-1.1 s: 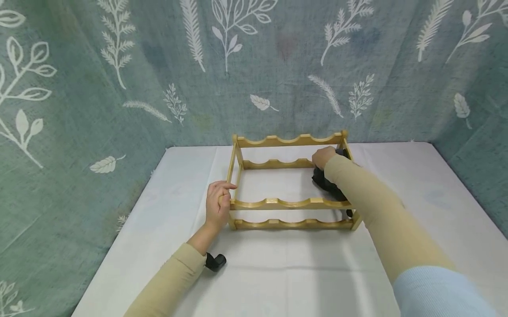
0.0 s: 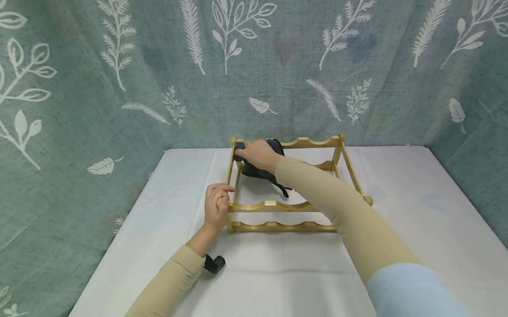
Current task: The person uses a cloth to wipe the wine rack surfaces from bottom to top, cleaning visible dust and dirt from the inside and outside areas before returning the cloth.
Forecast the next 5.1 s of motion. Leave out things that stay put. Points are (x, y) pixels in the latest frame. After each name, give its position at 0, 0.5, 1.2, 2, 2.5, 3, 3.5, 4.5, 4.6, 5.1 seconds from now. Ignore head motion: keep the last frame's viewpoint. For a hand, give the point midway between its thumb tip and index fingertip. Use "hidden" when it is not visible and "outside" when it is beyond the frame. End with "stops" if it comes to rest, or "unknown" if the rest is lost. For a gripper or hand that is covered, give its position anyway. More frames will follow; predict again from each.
dark gray cloth: (259, 170) (279, 162) (336, 165) (265, 170) (285, 166) (336, 169) (341, 146) (378, 192) (379, 193) (376, 199)
left hand: (218, 199) (218, 198) (217, 199) (218, 199) (217, 199) (218, 198) (218, 199) (219, 199) (219, 198) (213, 183)
right hand: (234, 156) (256, 155) (315, 149) (240, 154) (261, 154) (314, 150) (319, 115) (346, 164) (345, 164) (344, 173)

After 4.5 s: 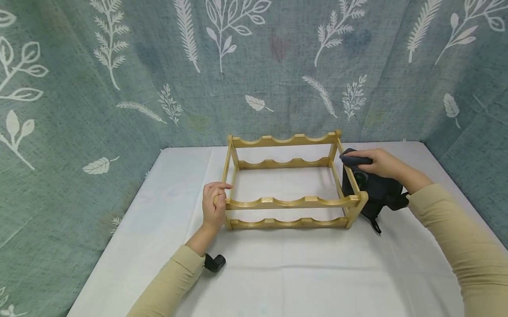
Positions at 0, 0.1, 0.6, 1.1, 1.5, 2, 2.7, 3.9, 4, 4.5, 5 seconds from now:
wooden wine rack: (289, 183) (290, 183) (284, 182) (276, 180) (273, 178) (273, 179) (273, 180) (284, 181) (288, 180) (298, 177) (298, 175)
dark gray cloth: (373, 188) (374, 189) (372, 195) (355, 209) (335, 222) (350, 199) (355, 187) (364, 210) (368, 213) (375, 233) (364, 241)
left hand: (215, 197) (215, 196) (209, 181) (196, 163) (195, 150) (201, 144) (273, 202) (268, 201) (269, 200) (267, 193) (262, 185)
right hand: (342, 161) (341, 161) (340, 169) (322, 189) (304, 201) (322, 173) (329, 155) (339, 176) (342, 180) (348, 198) (340, 203)

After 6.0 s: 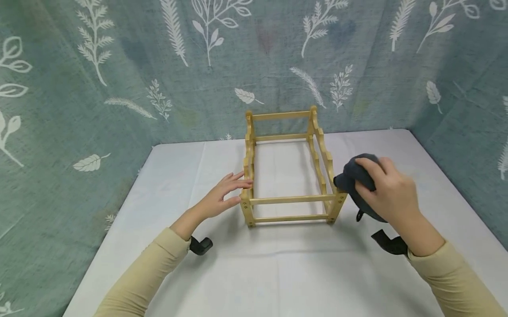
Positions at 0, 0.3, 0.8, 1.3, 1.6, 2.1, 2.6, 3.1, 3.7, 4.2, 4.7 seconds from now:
dark gray cloth: (360, 185) (350, 199) (352, 199) (350, 198) (352, 198) (326, 239) (292, 246) (305, 246) (352, 249) (335, 250) (285, 243)
right hand: (347, 170) (333, 175) (343, 175) (330, 182) (337, 180) (296, 227) (248, 233) (267, 226) (313, 221) (291, 230) (250, 227)

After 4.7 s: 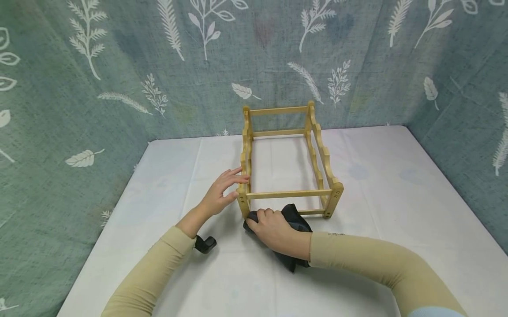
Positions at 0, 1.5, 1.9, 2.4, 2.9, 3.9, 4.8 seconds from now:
dark gray cloth: (282, 240) (319, 240) (275, 235) (274, 228) (307, 234) (363, 216) (358, 224)
right hand: (247, 223) (279, 221) (237, 218) (237, 208) (272, 210) (329, 189) (324, 199)

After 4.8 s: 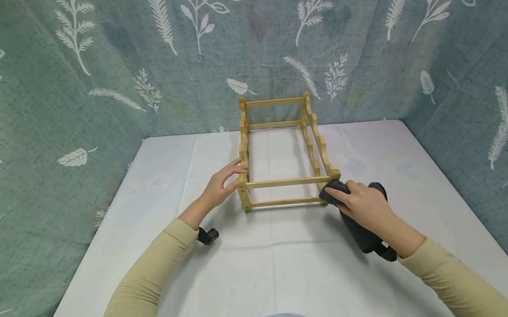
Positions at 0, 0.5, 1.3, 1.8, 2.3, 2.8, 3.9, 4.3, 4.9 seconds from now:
dark gray cloth: (356, 220) (354, 230) (358, 224) (326, 228) (272, 221) (292, 219) (299, 224) (272, 220) (331, 217)
right hand: (322, 196) (319, 211) (322, 207) (291, 209) (242, 197) (264, 193) (267, 199) (243, 195) (303, 189)

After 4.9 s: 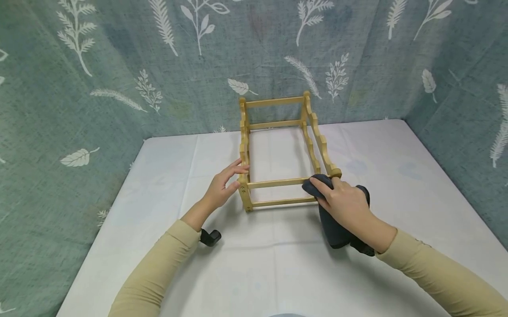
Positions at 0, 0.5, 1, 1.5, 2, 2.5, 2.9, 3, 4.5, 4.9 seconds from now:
dark gray cloth: (332, 217) (340, 229) (288, 226) (276, 218) (269, 221) (272, 223) (278, 233) (278, 235) (281, 233) (298, 227)
right hand: (304, 189) (307, 198) (255, 202) (245, 193) (236, 197) (238, 203) (241, 212) (243, 215) (246, 215) (265, 202)

